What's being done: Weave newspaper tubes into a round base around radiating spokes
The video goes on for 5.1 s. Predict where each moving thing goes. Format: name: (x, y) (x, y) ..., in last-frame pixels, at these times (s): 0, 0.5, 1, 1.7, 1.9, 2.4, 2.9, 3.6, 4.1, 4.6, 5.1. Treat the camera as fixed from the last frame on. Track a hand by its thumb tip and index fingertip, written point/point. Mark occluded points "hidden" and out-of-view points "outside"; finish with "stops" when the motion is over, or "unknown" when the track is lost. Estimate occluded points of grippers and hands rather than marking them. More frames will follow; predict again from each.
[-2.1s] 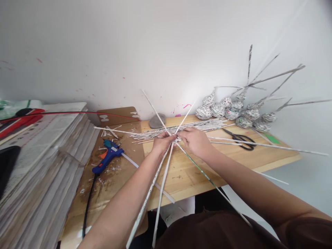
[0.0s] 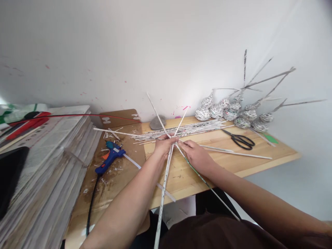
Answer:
woven newspaper-tube base with radiating spokes: (175, 141) (176, 140) (177, 141) (176, 142) (177, 141) (178, 143) (179, 141) (179, 142) (179, 140) (185, 130) (176, 135)
left hand: (181, 137)/(175, 135) (182, 137)/(176, 134) (184, 138)/(177, 135) (182, 137)/(176, 135) (182, 137)/(176, 135) (183, 140)/(178, 136) (183, 137)/(179, 136) (183, 140)/(177, 136) (182, 136)/(177, 133) (178, 131)/(176, 123) (177, 130)/(173, 132)
right hand: (185, 150)/(176, 142) (185, 146)/(181, 143) (189, 144)/(191, 149) (200, 166)/(210, 165) (195, 162)/(204, 165) (185, 146)/(189, 150) (179, 138)/(182, 142) (182, 141)/(182, 143) (180, 141)/(180, 143) (190, 129)/(192, 130) (179, 132)/(178, 130)

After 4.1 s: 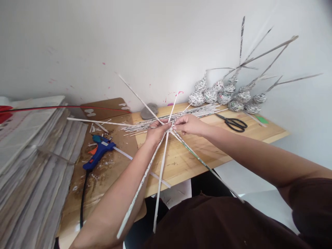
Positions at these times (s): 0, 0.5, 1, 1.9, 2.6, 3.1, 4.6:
woven newspaper-tube base with radiating spokes: (171, 127) (178, 116) (168, 122) (163, 121) stops
left hand: (175, 123)/(169, 121) (169, 117)/(167, 110) (169, 117)/(165, 120) (163, 115)/(158, 119) (164, 116)/(160, 121) (163, 119)/(161, 119) (163, 116)/(157, 120)
right hand: (172, 128)/(173, 130) (182, 115)/(184, 116) (171, 119)/(170, 117) (164, 118)/(165, 117) (164, 119)/(164, 117) (164, 118)/(165, 117) (162, 120)/(163, 120)

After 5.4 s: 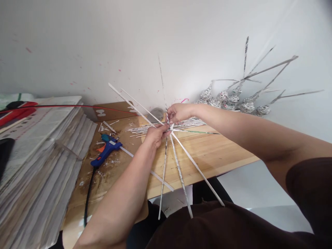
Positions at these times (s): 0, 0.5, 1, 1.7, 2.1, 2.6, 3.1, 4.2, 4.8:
left hand: (172, 125)/(168, 124) (172, 127)/(169, 126) (173, 128)/(169, 127) (174, 128)/(170, 126) (173, 127)/(169, 126) (174, 128)/(170, 127) (175, 132)/(173, 127) (175, 129)/(172, 127) (176, 127)/(169, 124)
right hand: (171, 125)/(167, 124) (177, 125)/(177, 126) (178, 120)/(176, 117) (182, 99)/(184, 106) (179, 109)/(180, 109) (175, 126)/(175, 127) (177, 129)/(175, 130) (178, 131)/(175, 131) (196, 123)/(193, 136)

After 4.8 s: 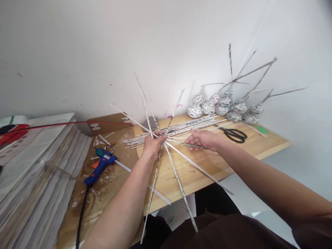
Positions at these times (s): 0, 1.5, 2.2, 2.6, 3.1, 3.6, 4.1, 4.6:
woven newspaper-tube base with radiating spokes: (165, 139) (169, 131) (165, 133) (164, 138) stops
left hand: (169, 135)/(163, 133) (164, 129)/(164, 125) (159, 125)/(162, 129) (168, 135)/(164, 134) (168, 135)/(164, 135) (166, 135)/(163, 136) (163, 133)/(161, 133) (163, 132)/(161, 133)
right hand: (189, 129)/(187, 142) (171, 130)/(173, 133) (168, 131)/(170, 131) (166, 134)/(166, 133) (169, 134)/(166, 133) (170, 133)/(169, 135) (172, 139)/(164, 136) (172, 139)/(165, 137)

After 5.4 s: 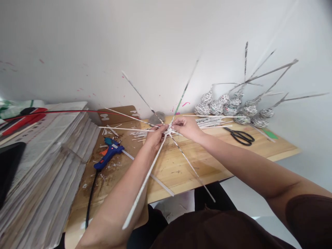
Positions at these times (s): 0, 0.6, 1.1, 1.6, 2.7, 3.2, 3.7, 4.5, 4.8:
woven newspaper-tube base with radiating spokes: (169, 131) (170, 131) (172, 131) (175, 126) (170, 130) stops
right hand: (172, 127)/(171, 127) (171, 125)/(173, 128) (172, 126)/(175, 129) (174, 121)/(177, 122) (171, 125)/(170, 125) (170, 124)/(169, 124) (173, 122)/(168, 124) (170, 126)/(171, 127) (172, 127)/(172, 128)

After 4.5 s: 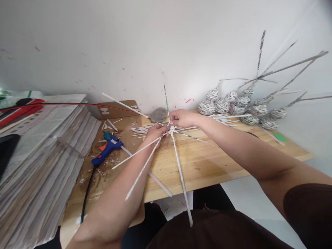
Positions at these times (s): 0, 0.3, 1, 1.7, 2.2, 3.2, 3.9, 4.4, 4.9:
left hand: (173, 127)/(170, 126) (171, 126)/(170, 126) (177, 129)/(173, 130) (176, 123)/(170, 125) (173, 120)/(168, 122) (176, 125)/(170, 127) (176, 126)/(170, 128) (174, 127)/(169, 128) (176, 129)/(171, 129)
right hand: (171, 124)/(173, 124) (173, 124)/(173, 125) (177, 126)/(175, 128) (191, 121)/(189, 122) (170, 108)/(175, 112) unknown

